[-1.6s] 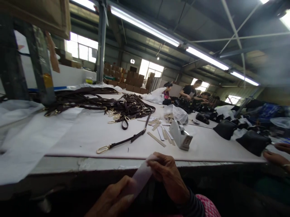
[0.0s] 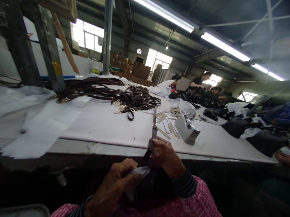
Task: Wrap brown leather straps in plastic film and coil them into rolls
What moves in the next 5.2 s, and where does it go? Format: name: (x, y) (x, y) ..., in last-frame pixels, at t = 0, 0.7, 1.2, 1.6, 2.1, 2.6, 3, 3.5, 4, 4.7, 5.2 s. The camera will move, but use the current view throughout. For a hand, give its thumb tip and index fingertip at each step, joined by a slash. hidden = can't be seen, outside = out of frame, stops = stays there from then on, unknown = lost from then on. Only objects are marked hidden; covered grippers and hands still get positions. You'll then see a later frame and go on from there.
brown leather strap with gold clasps: (154, 133) (166, 120) (163, 120) (163, 123) (162, 128) (157, 132) (158, 134) (153, 146) (159, 141) (156, 140) (167, 126)
white plastic film sleeve: (137, 178) (131, 185) (130, 185) (133, 182) (136, 179) (133, 174) (131, 181) (128, 183) (127, 185) (132, 181) (133, 174)
left hand: (143, 172)/(138, 182) (137, 180)/(136, 186) (136, 180)/(135, 187) (138, 180)/(138, 185) (143, 176)/(143, 181) (148, 184)/(150, 170) (152, 184)/(151, 169) (143, 199)/(140, 182) (148, 198)/(149, 179) outside/(153, 164) (144, 195)/(142, 182)
right hand: (153, 139)/(153, 142) (162, 130)/(160, 131) (159, 130)/(157, 132) (161, 128)/(160, 132) (159, 138)/(156, 139) (152, 148)/(149, 148) (149, 153)/(145, 151) (156, 136)/(149, 140) (149, 172)/(145, 163) (149, 167)/(142, 160) (160, 135)/(155, 139)

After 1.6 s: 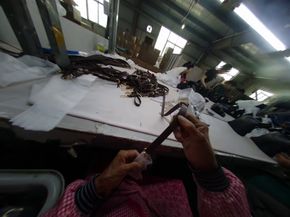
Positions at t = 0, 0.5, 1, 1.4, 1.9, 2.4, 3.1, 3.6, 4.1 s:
brown leather strap with gold clasps: (182, 110) (180, 117) (173, 120) (174, 122) (166, 134) (178, 129) (174, 129) (187, 114) (189, 113)
white plastic film sleeve: (140, 164) (145, 162) (142, 158) (140, 164) (137, 165) (136, 167) (141, 164) (142, 158) (149, 144)
left hand: (146, 164)/(144, 167) (152, 161)/(151, 165) (158, 169)/(159, 156) (162, 170)/(160, 155) (151, 181)/(148, 166) (158, 182)/(158, 165) (146, 202)/(162, 150) (153, 178)/(150, 166) (166, 159)/(153, 156)
right hand: (179, 116)/(176, 120) (175, 127)/(170, 128) (165, 135)/(160, 136) (161, 141)/(156, 138) (168, 124)/(160, 127) (165, 160)/(160, 151) (164, 155)/(155, 147) (178, 123)/(171, 127) (172, 127)/(166, 129)

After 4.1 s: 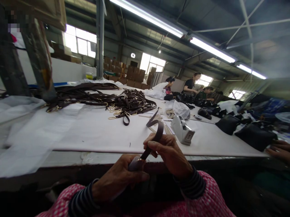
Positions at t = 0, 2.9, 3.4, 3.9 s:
brown leather strap with gold clasps: (159, 130) hidden (228, 125) (218, 115)

